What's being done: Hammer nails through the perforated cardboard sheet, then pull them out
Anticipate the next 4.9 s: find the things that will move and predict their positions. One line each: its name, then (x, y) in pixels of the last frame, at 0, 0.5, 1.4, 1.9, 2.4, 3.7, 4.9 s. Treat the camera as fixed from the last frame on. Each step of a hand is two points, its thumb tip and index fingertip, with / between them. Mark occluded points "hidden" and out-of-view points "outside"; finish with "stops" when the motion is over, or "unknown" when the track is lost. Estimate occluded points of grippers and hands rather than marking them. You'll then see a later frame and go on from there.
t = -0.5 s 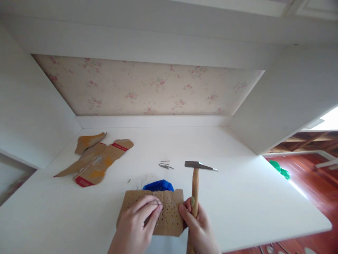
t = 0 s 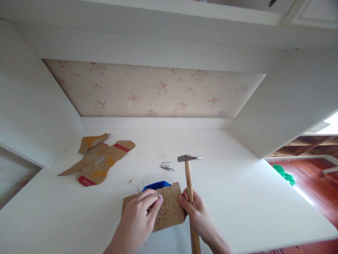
metal nail: (159, 195) (166, 187) (166, 183) (168, 183) (170, 185) (172, 187) (172, 187)
left hand: (160, 197)/(164, 205) (168, 188)/(172, 196) (168, 185)/(169, 189) (169, 186)/(172, 193) (169, 190)/(174, 192) (169, 190)/(175, 192) (170, 196)/(167, 203)

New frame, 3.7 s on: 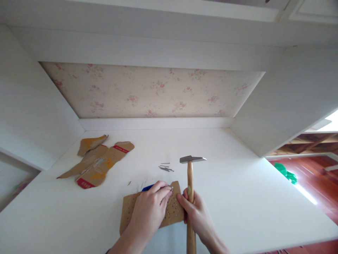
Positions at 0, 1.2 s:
left hand: (168, 192)/(174, 194) (169, 197)/(166, 205)

